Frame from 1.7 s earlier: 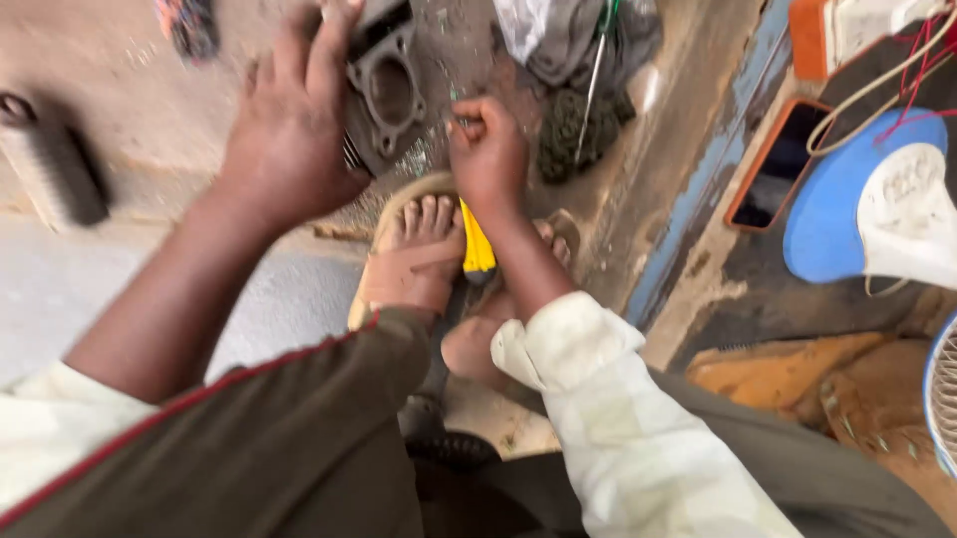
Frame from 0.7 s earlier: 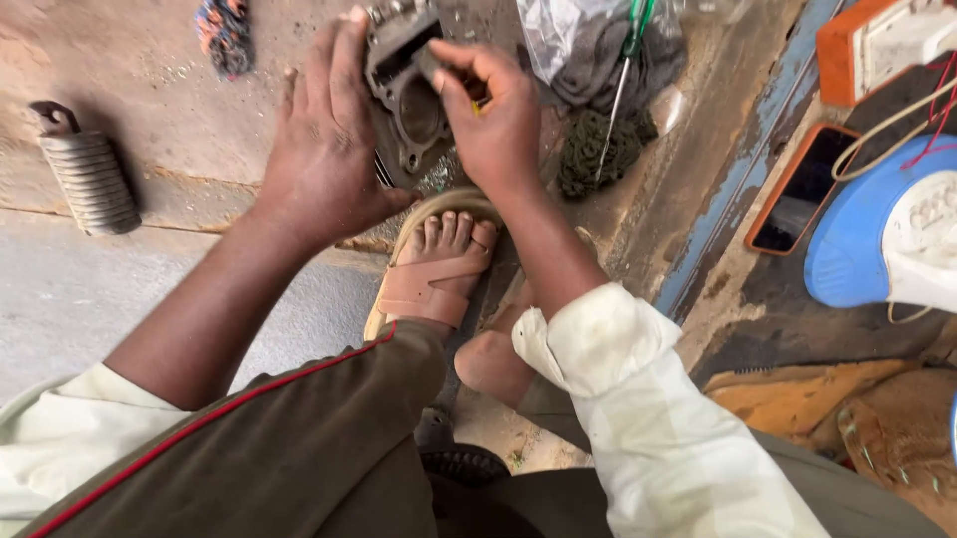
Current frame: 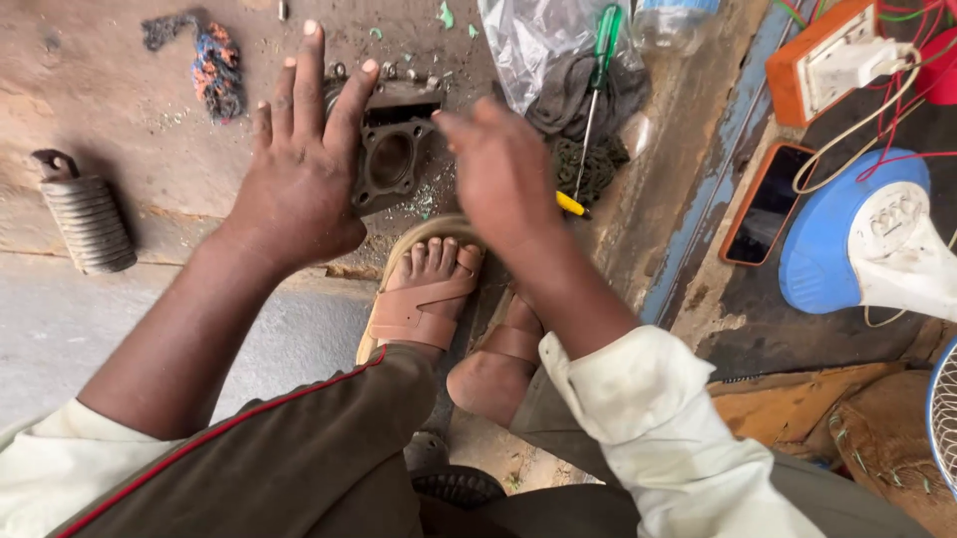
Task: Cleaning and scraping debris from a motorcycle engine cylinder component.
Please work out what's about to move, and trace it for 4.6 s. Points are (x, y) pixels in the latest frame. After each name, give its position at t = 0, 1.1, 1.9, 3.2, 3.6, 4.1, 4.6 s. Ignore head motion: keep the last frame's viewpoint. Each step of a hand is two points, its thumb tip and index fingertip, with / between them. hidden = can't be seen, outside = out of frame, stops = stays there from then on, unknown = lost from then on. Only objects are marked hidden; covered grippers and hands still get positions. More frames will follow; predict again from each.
metal engine cylinder block: (386, 146) (376, 145) (376, 151) (382, 151) (379, 151) (391, 168) (387, 162)
yellow utility knife: (516, 175) (510, 173) (479, 193) (482, 184) (501, 185) (513, 199) (505, 186)
left hand: (348, 200)/(369, 59) (339, 204)/(341, 49) (336, 207)/(341, 52) (345, 209)/(351, 58) (332, 197)/(343, 47) (354, 197)/(357, 49) (347, 218)/(359, 73)
right hand: (465, 142)/(450, 121) (441, 138)/(443, 123) (407, 157)/(397, 113) (434, 160)/(412, 119) (451, 142)/(420, 104) (458, 151)/(439, 104) (465, 143)/(449, 108)

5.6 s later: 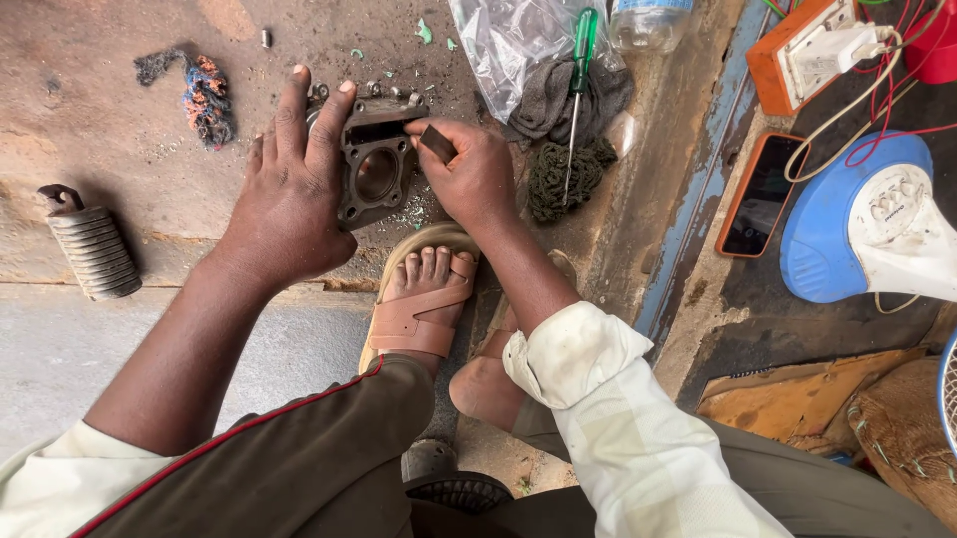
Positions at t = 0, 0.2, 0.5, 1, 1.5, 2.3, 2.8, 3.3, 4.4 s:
metal engine cylinder block: (374, 161) (374, 161) (375, 161) (380, 158) (384, 162) (380, 164) (378, 169) (404, 140) (404, 140)
yellow utility knife: (476, 181) (472, 182) (468, 183) (489, 178) (562, 207) (616, 180) (614, 202) (464, 240) (398, 209)
dark green stringy rag: (568, 176) (568, 176) (568, 176) (568, 176) (568, 176) (570, 165) (581, 161) (426, 182) (316, 174)
left hand: (338, 227)/(339, 82) (341, 229)/(339, 84) (338, 227)/(343, 84) (339, 226)/(341, 81) (331, 237)/(333, 87) (334, 236)/(332, 87) (342, 239)/(331, 92) (456, 271)/(424, 110) (331, 163)/(295, 89)
right hand: (410, 143)/(407, 121) (418, 137)/(417, 121) (414, 142)/(409, 126) (445, 137)/(449, 136) (498, 162)/(537, 120) (577, 144)/(603, 155) (591, 131)/(616, 135) (441, 136)/(445, 137) (347, 188)/(377, 181)

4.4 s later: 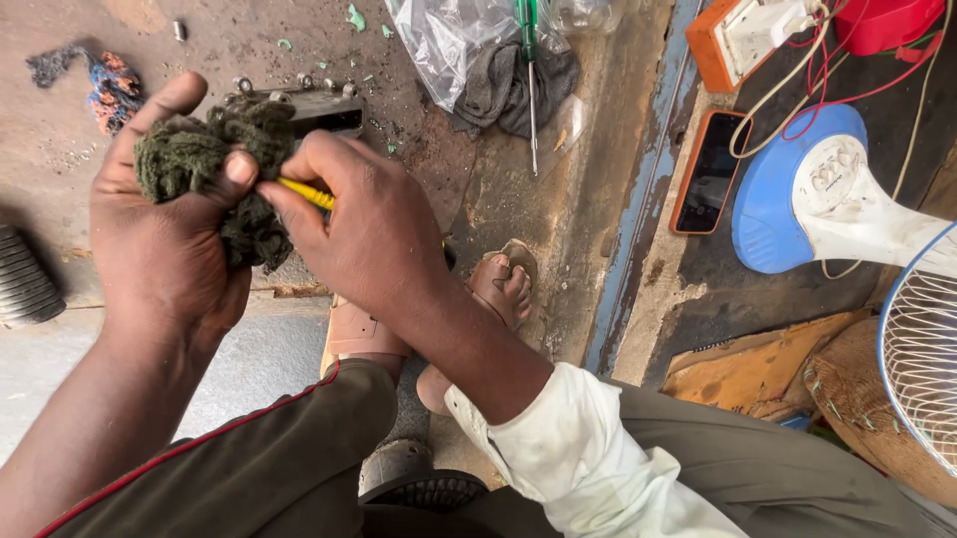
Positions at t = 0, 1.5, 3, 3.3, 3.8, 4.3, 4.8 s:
metal engine cylinder block: (311, 123) (311, 123) (295, 156) (291, 158) stops
yellow utility knife: (329, 203) (315, 228) (376, 168) (368, 172) (375, 161) (374, 145) (371, 144)
dark green stringy rag: (221, 172) (140, 152) outside stops
left hand: (248, 158)/(198, 79) (147, 140)/(82, 65) (299, 203)/(246, 70) (306, 203)/(251, 71) (294, 210)/(257, 75) (294, 215)/(256, 77) (293, 218)/(256, 75)
right hand: (270, 185)/(303, 175) (247, 215)/(284, 210) (337, 145)/(336, 115) (324, 151)/(323, 130) (330, 142)/(328, 126) (329, 123)/(323, 109) (330, 122)/(326, 112)

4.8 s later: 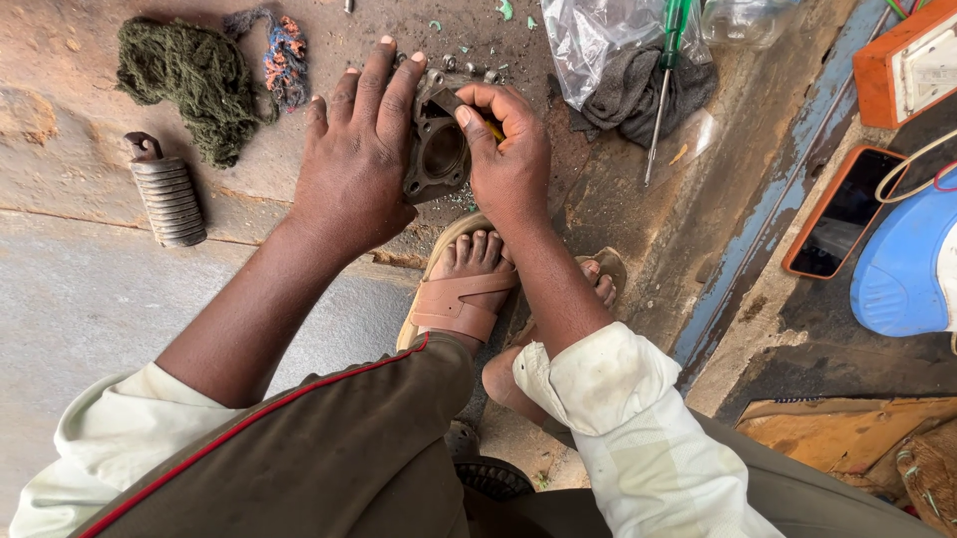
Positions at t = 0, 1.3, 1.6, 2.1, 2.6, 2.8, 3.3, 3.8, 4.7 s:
metal engine cylinder block: (437, 138) (445, 137) (448, 136) (436, 131) (439, 132) (442, 137) (453, 120) (421, 86) (409, 68)
yellow utility knife: (495, 136) (499, 151) (507, 190) (546, 162) (552, 153) (560, 164) (561, 194) (546, 150) (534, 150)
left hand: (406, 195)/(410, 57) (437, 202)/(412, 53) (430, 198)/(406, 51) (430, 190)/(405, 46) (433, 197)/(406, 56) (432, 185)/(405, 40) (459, 138)/(434, 38) (365, 27)/(390, 6) (347, 14)/outside
right hand: (462, 110)/(460, 100) (496, 111)/(501, 109) (531, 106)/(537, 107) (469, 125)/(451, 103) (492, 128)/(470, 112) (492, 116)/(468, 92) (519, 152)/(513, 134) (504, 118)/(506, 102) (467, 119)/(468, 108)

